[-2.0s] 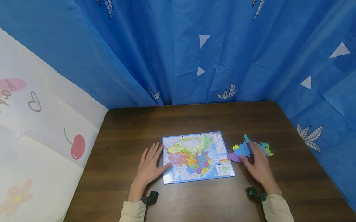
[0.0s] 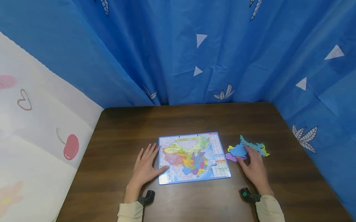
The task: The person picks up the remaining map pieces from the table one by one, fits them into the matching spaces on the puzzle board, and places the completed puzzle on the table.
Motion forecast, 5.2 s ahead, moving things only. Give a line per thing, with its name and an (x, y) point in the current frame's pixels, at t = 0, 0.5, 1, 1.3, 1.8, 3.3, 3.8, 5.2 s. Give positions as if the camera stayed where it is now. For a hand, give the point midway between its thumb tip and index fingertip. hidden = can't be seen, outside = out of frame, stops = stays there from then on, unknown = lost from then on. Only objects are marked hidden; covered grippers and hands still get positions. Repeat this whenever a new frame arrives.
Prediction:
light blue map puzzle piece: (239, 150) (239, 151) (240, 151) (240, 151) (239, 150) (229, 145) (226, 144) (213, 140)
right hand: (242, 152) (242, 152) (244, 153) (244, 153) (244, 152) (232, 148) (228, 147) (216, 143)

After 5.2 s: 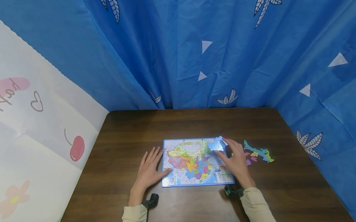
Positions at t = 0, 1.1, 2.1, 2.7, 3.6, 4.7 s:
light blue map puzzle piece: (217, 144) (209, 142) (202, 142) (197, 141) (191, 143) (184, 147)
right hand: (220, 147) (211, 145) (203, 143) (198, 143) (191, 144) (184, 148)

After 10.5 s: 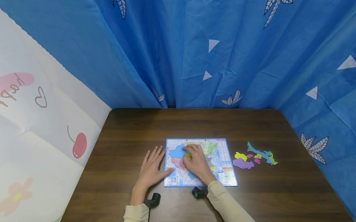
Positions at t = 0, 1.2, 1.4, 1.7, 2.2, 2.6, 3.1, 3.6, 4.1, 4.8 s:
right hand: (183, 154) (183, 154) (183, 154) (183, 154) (183, 154) (183, 153) (185, 151) (190, 150) stops

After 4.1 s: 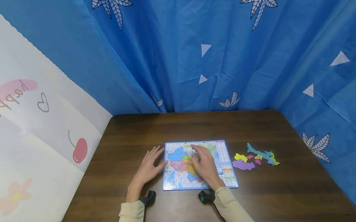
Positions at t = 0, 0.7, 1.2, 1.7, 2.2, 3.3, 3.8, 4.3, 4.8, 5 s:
left hand: (165, 157) (164, 145) stops
right hand: (191, 152) (191, 153) (191, 153) (193, 152) (196, 151) (210, 149) (219, 148) (229, 147) (240, 148) (243, 148)

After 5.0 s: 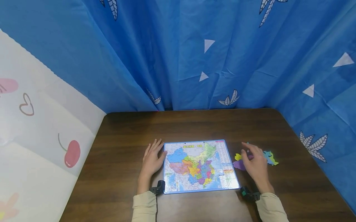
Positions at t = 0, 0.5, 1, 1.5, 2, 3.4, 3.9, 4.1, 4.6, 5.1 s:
right hand: (244, 149) (251, 151) (259, 151) (264, 153) (268, 155) (264, 156) stops

